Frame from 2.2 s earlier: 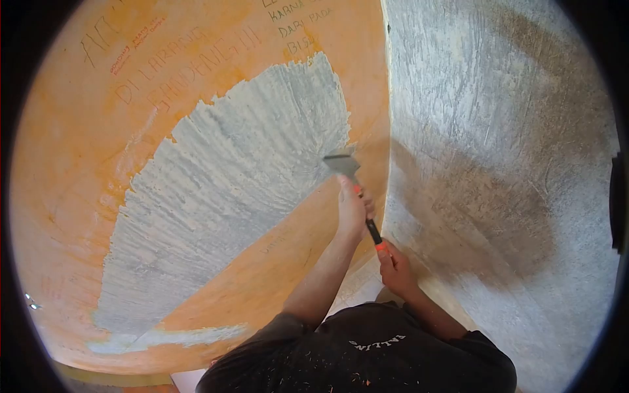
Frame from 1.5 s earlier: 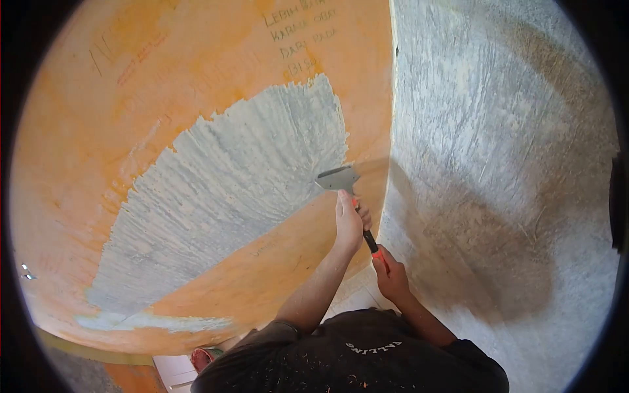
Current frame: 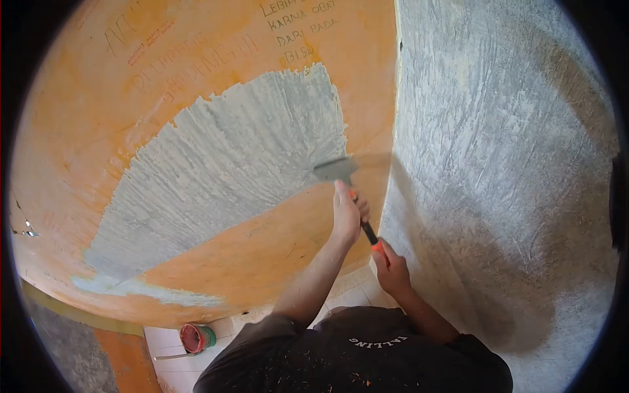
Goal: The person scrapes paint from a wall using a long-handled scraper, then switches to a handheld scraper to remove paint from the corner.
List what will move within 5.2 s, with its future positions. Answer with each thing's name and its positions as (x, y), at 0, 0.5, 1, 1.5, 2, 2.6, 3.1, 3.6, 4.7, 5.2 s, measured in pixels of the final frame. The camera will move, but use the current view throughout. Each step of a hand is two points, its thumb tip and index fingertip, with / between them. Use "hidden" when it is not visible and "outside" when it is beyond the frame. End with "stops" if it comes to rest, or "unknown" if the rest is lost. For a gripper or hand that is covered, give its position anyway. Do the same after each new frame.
paint scraper with orange and black handle: (361, 215) (365, 204) (363, 214) (362, 225) (364, 215) (363, 217) (366, 210) (367, 212) (367, 198) (367, 178)
left hand: (336, 180)/(354, 197) (336, 169)/(357, 190) (334, 177)/(355, 196) (335, 190)/(355, 211) (335, 178)/(359, 199) (333, 184)/(356, 207) (338, 177)/(361, 203) (338, 178)/(360, 204) (332, 162)/(359, 190) (325, 136)/(356, 166)
right hand: (376, 254)/(380, 240) (378, 247)/(382, 232) (380, 254)/(383, 240) (380, 262)/(382, 245) (382, 255)/(382, 240) (383, 257)/(383, 242) (387, 251)/(386, 236) (389, 251)/(389, 236) (391, 242)/(390, 228) (392, 227)/(390, 212)

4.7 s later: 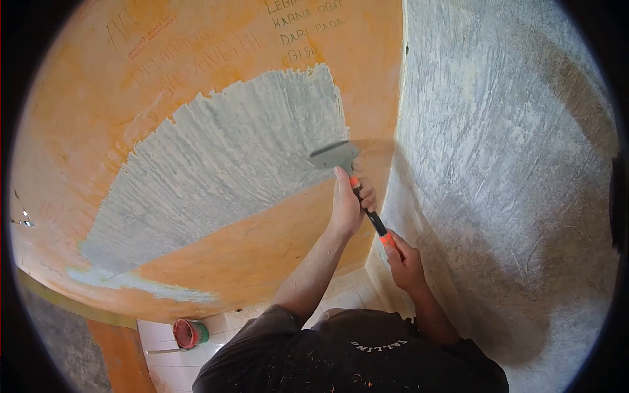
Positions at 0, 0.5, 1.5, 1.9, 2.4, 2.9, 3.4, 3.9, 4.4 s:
paint scraper with orange and black handle: (366, 202) (366, 182) (369, 174) (371, 166) (367, 160) (365, 179) (361, 146) (367, 174) (371, 154)
left hand: (332, 164)/(357, 194) (325, 138)/(355, 169) (329, 128)/(361, 141) (321, 112)/(359, 137) (317, 107)/(351, 138) (321, 127)/(356, 141) (311, 94)/(354, 102) (320, 118)/(359, 142) (315, 93)/(357, 112)
right hand: (388, 248)/(388, 234) (389, 233)/(388, 217) (396, 229)/(391, 213) (399, 221)/(394, 206) (395, 220)/(391, 204) (392, 234)/(388, 216) (395, 213)/(389, 191) (398, 233)/(394, 210) (400, 215)/(395, 193)

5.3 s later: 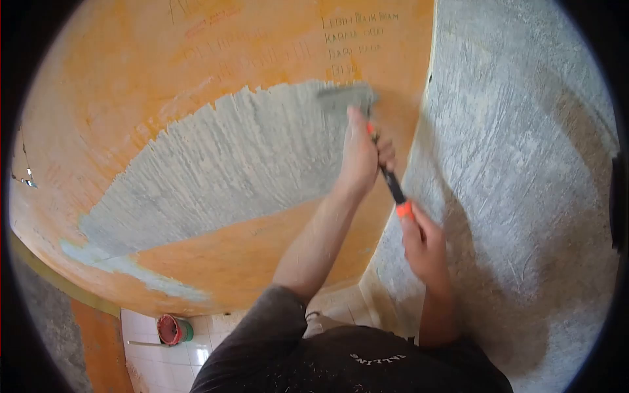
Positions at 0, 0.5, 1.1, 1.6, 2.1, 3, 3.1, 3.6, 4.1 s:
paint scraper with orange and black handle: (383, 167) (343, 238) (303, 180) (282, 166) (287, 184) (290, 185) (294, 188) (295, 176) (291, 174)
left hand: (348, 105)/(377, 128) (312, 203)/(338, 213) (284, 113)/(308, 123) (259, 105)/(288, 113) (272, 113)/(297, 127) (273, 116)/(299, 128) (268, 120)/(296, 147) (251, 134)/(282, 128) (243, 133)/(276, 124)
right hand: (404, 220)/(399, 206) (361, 281)/(363, 267) (336, 234)/(302, 245) (315, 229)/(279, 239) (314, 241)/(280, 253) (320, 241)/(284, 245) (322, 242)/(289, 246) (327, 237)/(331, 221) (336, 237)/(329, 219)

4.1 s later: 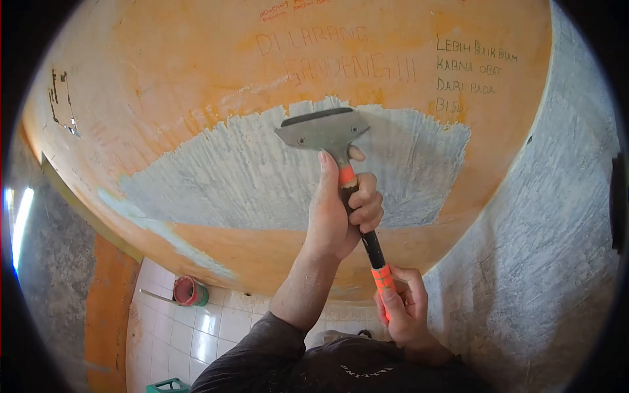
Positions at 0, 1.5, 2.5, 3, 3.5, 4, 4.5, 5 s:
paint scraper with orange and black handle: (361, 216) (356, 217) (362, 221) (370, 212) (377, 225) (375, 226) (380, 226) (386, 227)
left hand: (317, 155)/(359, 155) (319, 144)/(362, 151) (327, 145)/(369, 158) (332, 137)/(376, 152) (343, 147)/(386, 163) (344, 143)/(387, 158) (347, 136)/(395, 152) (356, 141)/(401, 158)
right hand: (386, 292)/(385, 269) (372, 305)/(378, 284) (382, 310)/(385, 290) (387, 302)/(388, 283) (394, 304)/(395, 286) (391, 311)/(392, 291) (398, 310)/(398, 289) (400, 306)/(400, 286)

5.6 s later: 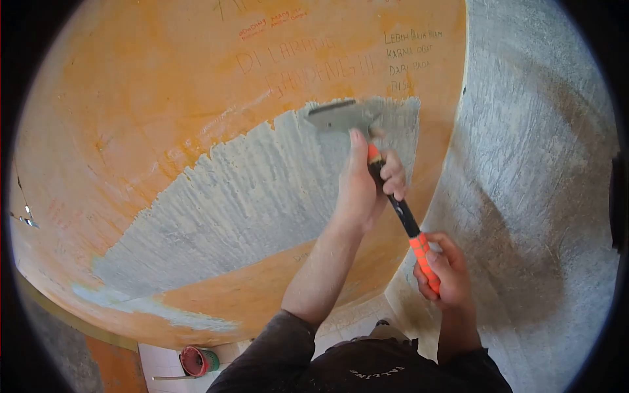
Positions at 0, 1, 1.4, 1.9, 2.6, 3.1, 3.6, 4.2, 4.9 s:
paint scraper with orange and black handle: (391, 193) (400, 192) (402, 201) (406, 188) (356, 220) (339, 207) (329, 210) (330, 210) (326, 224)
left hand: (348, 133)/(385, 135) (359, 128)/(395, 133) (363, 139)/(396, 145) (367, 129)/(399, 132) (325, 177)/(349, 175) (312, 150)/(334, 149) (307, 149)/(328, 150) (311, 151)/(332, 152) (312, 154)/(330, 159)
right hand: (429, 253)/(417, 242) (439, 249)/(424, 239) (439, 251)/(426, 242) (441, 240)/(431, 231) (390, 257)/(366, 279) (371, 258)/(341, 278) (362, 264)/(331, 286) (363, 268)/(331, 288) (355, 276)/(321, 298)

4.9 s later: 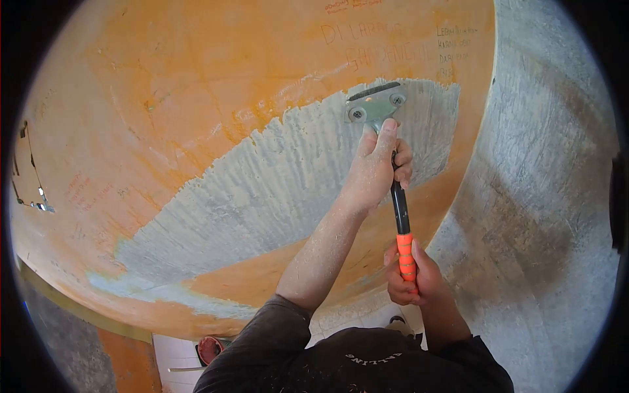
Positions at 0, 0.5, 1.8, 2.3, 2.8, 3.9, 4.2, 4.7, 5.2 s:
paint scraper with orange and black handle: (397, 188) (394, 191) (409, 174) (413, 172) (421, 172) (476, 174) (477, 174) (479, 165) (482, 154)
right hand: (418, 240)/(388, 263) (415, 242)/(387, 267) (427, 231)/(399, 248) (431, 226)/(409, 248) (438, 218)/(422, 240) (484, 221)/(491, 206) (488, 220)/(494, 204) (491, 216)/(497, 199) (494, 207)/(501, 190)

